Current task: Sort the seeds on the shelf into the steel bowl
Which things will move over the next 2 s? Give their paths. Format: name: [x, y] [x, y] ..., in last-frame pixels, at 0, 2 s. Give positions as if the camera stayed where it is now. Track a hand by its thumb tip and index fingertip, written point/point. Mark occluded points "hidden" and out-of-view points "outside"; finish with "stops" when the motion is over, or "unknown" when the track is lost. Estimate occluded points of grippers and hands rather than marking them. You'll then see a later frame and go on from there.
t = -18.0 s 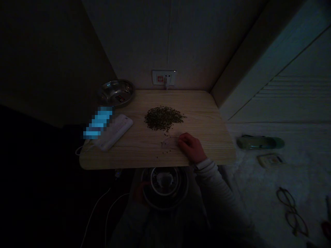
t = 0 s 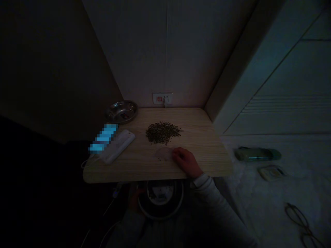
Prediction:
clear plastic scraper: [164, 154] [160, 165]
right hand: [174, 155]/[172, 155] [169, 164]/[169, 165]

